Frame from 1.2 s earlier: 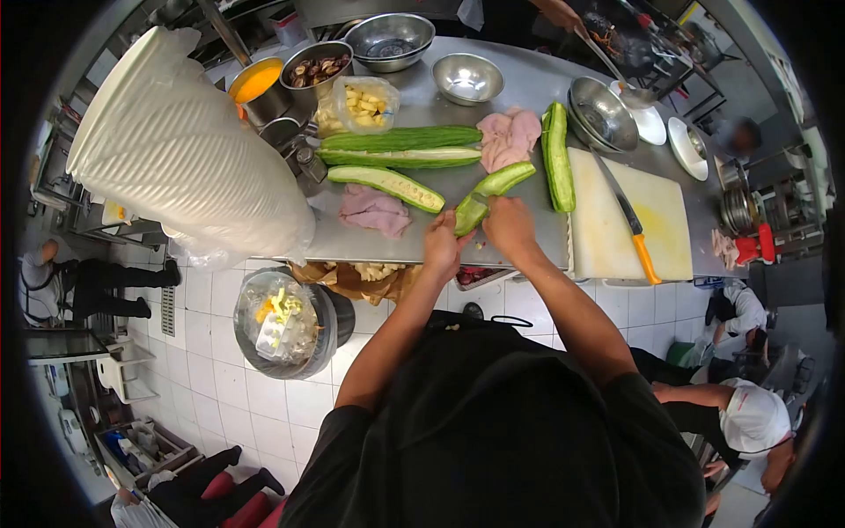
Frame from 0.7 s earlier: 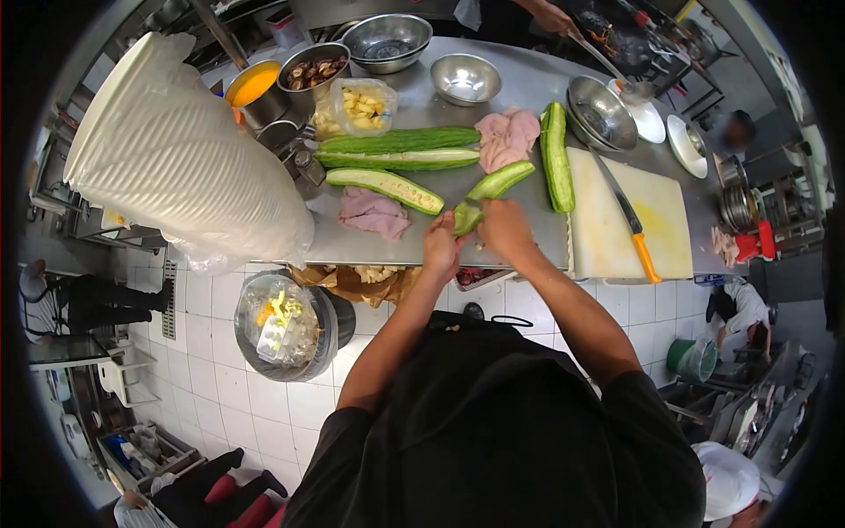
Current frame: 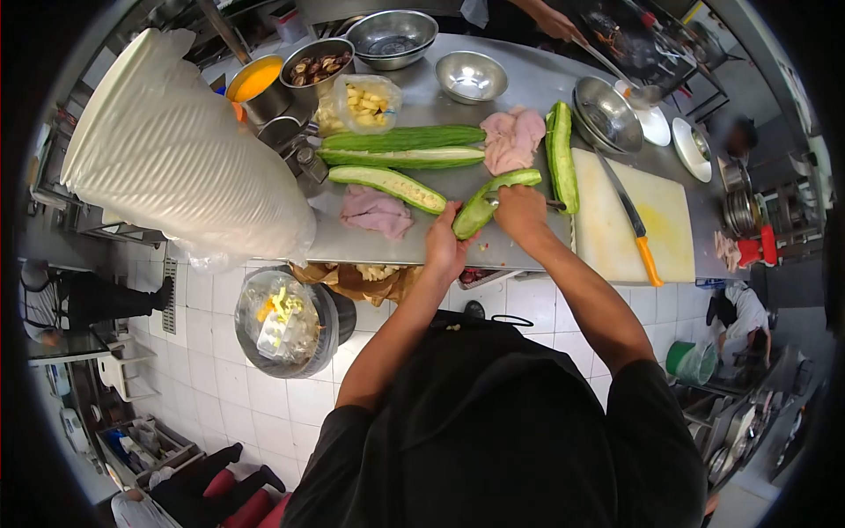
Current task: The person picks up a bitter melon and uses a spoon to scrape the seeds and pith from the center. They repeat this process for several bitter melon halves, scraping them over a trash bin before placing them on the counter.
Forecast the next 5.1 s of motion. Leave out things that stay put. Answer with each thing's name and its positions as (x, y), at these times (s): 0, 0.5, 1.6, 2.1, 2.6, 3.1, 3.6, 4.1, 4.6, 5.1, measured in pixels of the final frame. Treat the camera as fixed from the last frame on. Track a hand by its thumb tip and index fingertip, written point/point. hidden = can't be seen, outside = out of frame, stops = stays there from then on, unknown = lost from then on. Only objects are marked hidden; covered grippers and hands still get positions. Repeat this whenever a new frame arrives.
scraped bitter melon half: (491, 195) (496, 197) (492, 201) (496, 199) (495, 198) (500, 202) (500, 213) (521, 204) (502, 213) (502, 213)
metal spoon: (520, 203) (499, 241) hidden (503, 229) (506, 235) (504, 237) (556, 220) (491, 218) (399, 267) (361, 275)
left hand: (447, 202)/(463, 202) (447, 203)/(467, 199) (438, 205)/(464, 204) (438, 208)/(466, 204) (434, 206)/(463, 203) (435, 208)/(464, 204) (463, 219)/(467, 217) (458, 201)/(457, 197) (393, 273)/(376, 252) (259, 327)/(256, 325)
right hand: (503, 204)/(504, 201) (476, 245)/(480, 241) (503, 212)/(506, 208) (485, 236)/(488, 227) (490, 230)/(489, 227) (483, 233)/(483, 231) (542, 215)/(543, 214) (489, 223)/(485, 220) (409, 270)/(408, 270) (374, 278)/(373, 277)

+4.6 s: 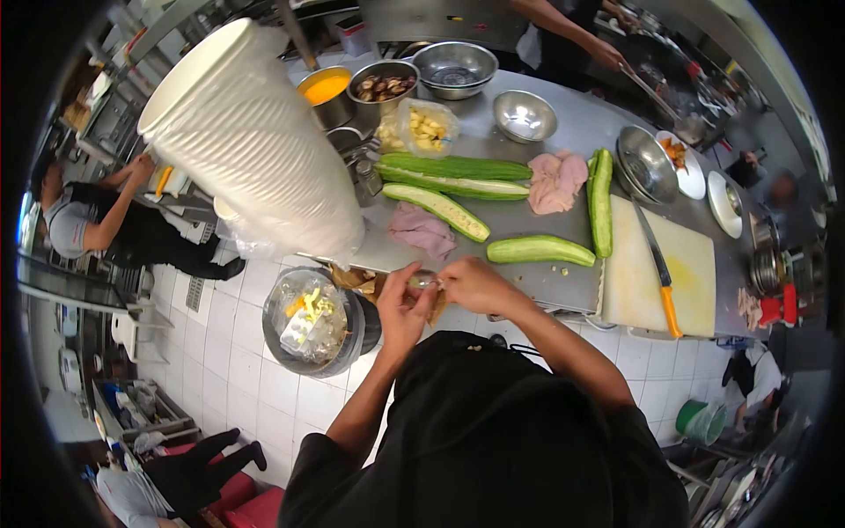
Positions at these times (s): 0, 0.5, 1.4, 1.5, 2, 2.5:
scraped bitter melon half: (540, 248) (540, 248) (548, 248) (545, 248) (581, 183) (592, 186)
metal spoon: (438, 282) (402, 285) (618, 259) (621, 268) (638, 283) (628, 287)
left hand: (432, 288)/(420, 266) (293, 317)/(290, 315) (542, 269)/(556, 237) (537, 266)/(548, 236) (585, 217)/(566, 191) (487, 234)/(499, 217)
right hand: (447, 287)/(446, 287) (414, 289)/(413, 289) (617, 267)/(617, 261) (619, 277)/(619, 271) (632, 291)/(632, 289) (624, 296)/(623, 289)

